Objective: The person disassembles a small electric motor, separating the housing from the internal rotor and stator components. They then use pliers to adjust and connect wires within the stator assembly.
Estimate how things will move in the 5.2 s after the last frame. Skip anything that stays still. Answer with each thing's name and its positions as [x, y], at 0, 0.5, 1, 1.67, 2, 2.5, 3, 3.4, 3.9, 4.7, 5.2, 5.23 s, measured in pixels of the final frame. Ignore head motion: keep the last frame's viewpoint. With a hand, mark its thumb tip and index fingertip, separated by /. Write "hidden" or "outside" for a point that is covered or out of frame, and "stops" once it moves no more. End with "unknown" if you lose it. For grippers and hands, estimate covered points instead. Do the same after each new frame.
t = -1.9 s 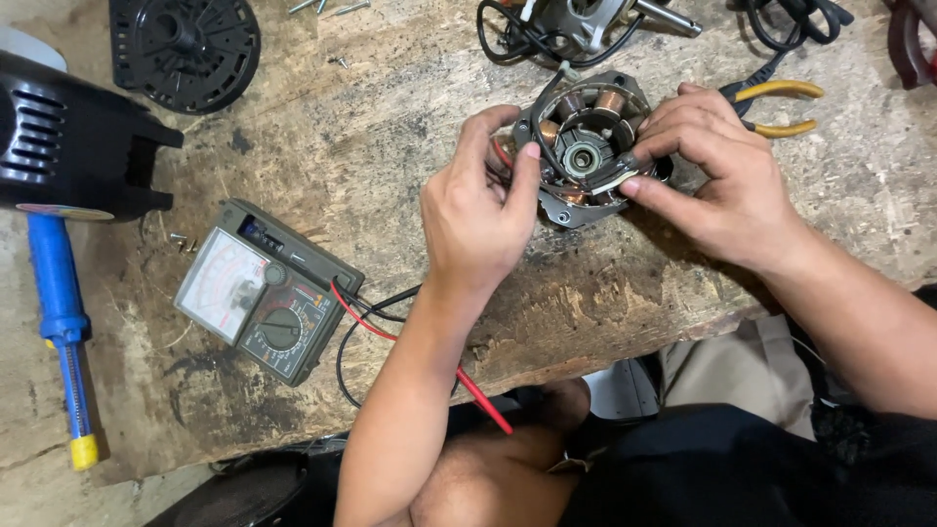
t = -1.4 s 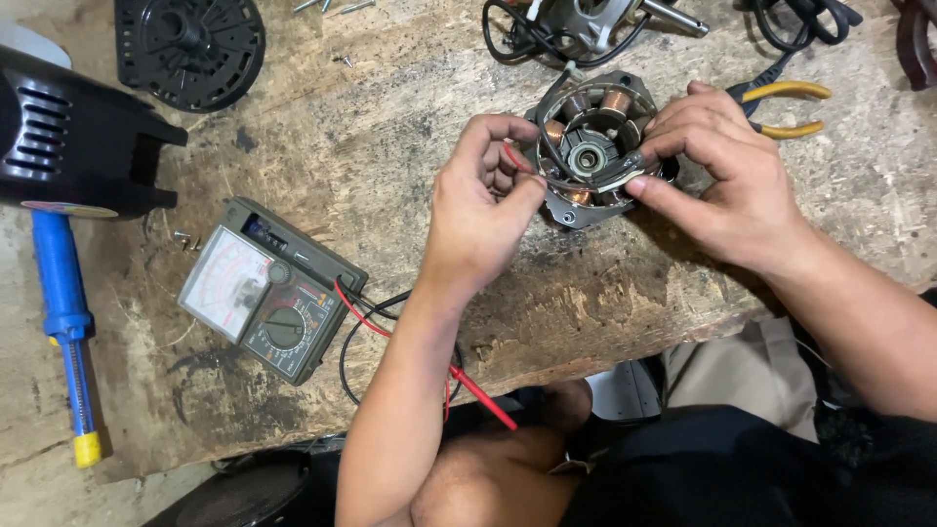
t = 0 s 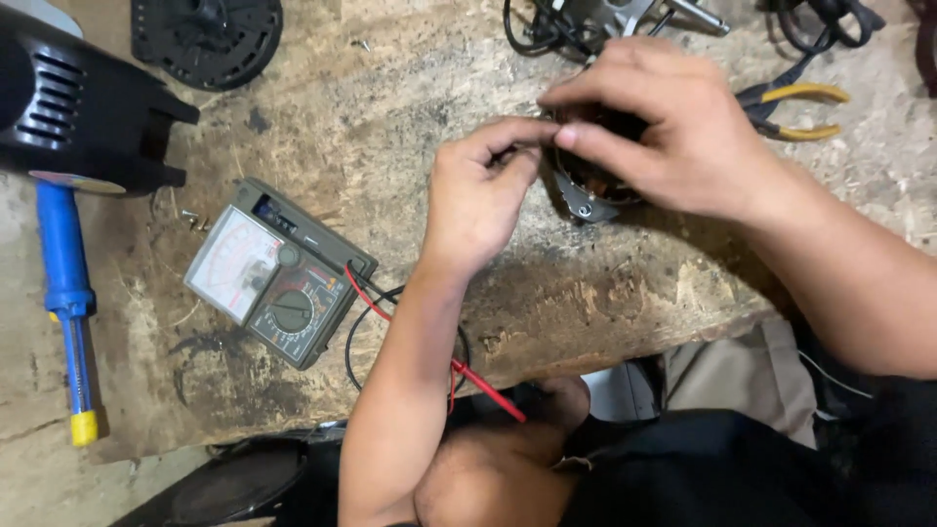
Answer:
motor stator with copper coils: [603, 158] [606, 150] [606, 148] [611, 149] [611, 146] [612, 146] [618, 137] [621, 136] [623, 132] stops
thin red lead wire: hidden hidden hidden [564, 116] [557, 119] [565, 130] [564, 130] [553, 124] [542, 140] hidden hidden hidden
left hand: [533, 152]/[557, 125] [547, 147]/[570, 132] [556, 150]/[553, 132] [556, 143]/[572, 124] [568, 154]/[568, 148] [575, 163]/[563, 161] [575, 162]/[567, 155] [573, 155]/[561, 149] [573, 169]/[568, 153] [565, 185]/[569, 202] [540, 199]/[562, 215] [538, 199]/[562, 217]
right hand: [556, 127]/[547, 94] [568, 106]/[563, 89] [567, 111]/[570, 87] [574, 128]/[597, 109] [590, 112]/[607, 89] [581, 122]/[602, 109] [615, 118]/[611, 74] [674, 183]/[659, 143] [666, 167]/[666, 140] [659, 166]/[665, 143] [645, 177]/[640, 145] [644, 177]/[639, 145]

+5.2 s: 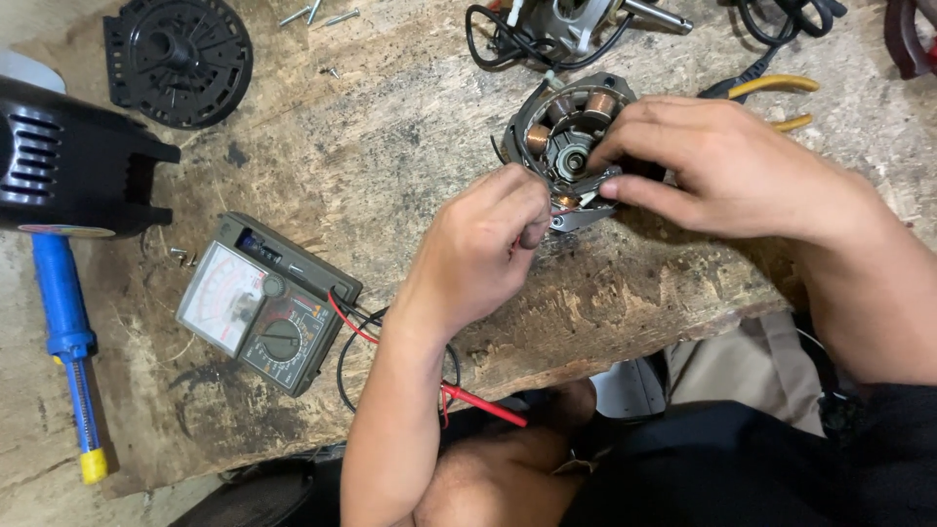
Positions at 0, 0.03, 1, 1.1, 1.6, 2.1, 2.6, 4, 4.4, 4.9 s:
thin red lead wire: hidden hidden [521, 240] [524, 257] [531, 271] [520, 268] [513, 258] [539, 268] [537, 270] [548, 266]
left hand: [504, 224]/[523, 241] [503, 224]/[523, 243] [558, 222]/[551, 208] [560, 220]/[553, 211] [555, 215]/[552, 209] [553, 211]/[551, 210] [551, 211]/[553, 208] [557, 229]/[549, 227] [554, 224]/[546, 226] [574, 238]/[564, 234]
right hand: [605, 197]/[599, 164] [604, 196]/[597, 164] [598, 191]/[598, 161] [598, 194]/[595, 164] [594, 188]/[590, 163] [612, 192]/[593, 164] [613, 178]/[594, 152] [592, 185]/[607, 187] stops

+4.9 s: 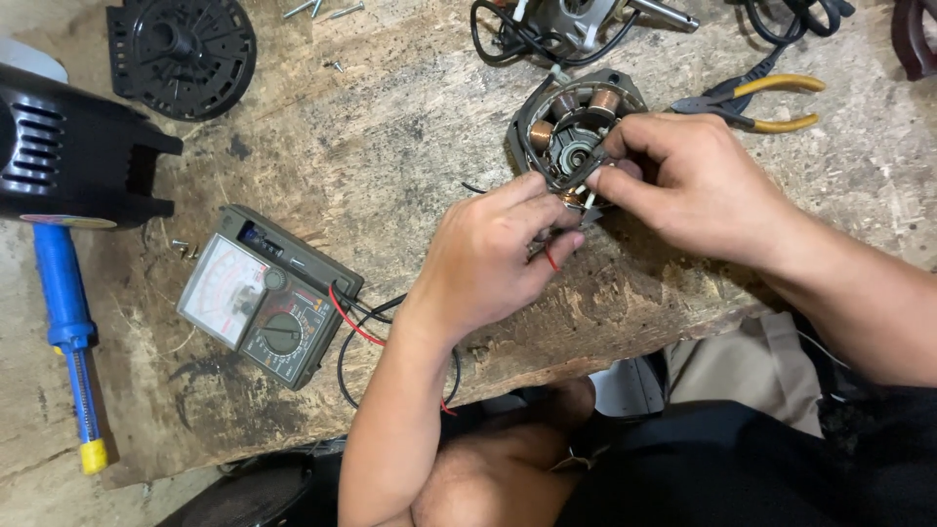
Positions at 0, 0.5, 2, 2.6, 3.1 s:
thin red lead wire: [552, 261] hidden [586, 288] [595, 284] [570, 289]
left hand: [578, 233]/[569, 228] [597, 250]/[590, 221] [584, 186]/[575, 187] [576, 182]/[569, 192] [556, 176]/[568, 168]
right hand: [595, 177]/[619, 180] [594, 178]/[620, 179] [600, 200]/[580, 137] [598, 190]/[608, 162] [604, 189]/[622, 194]

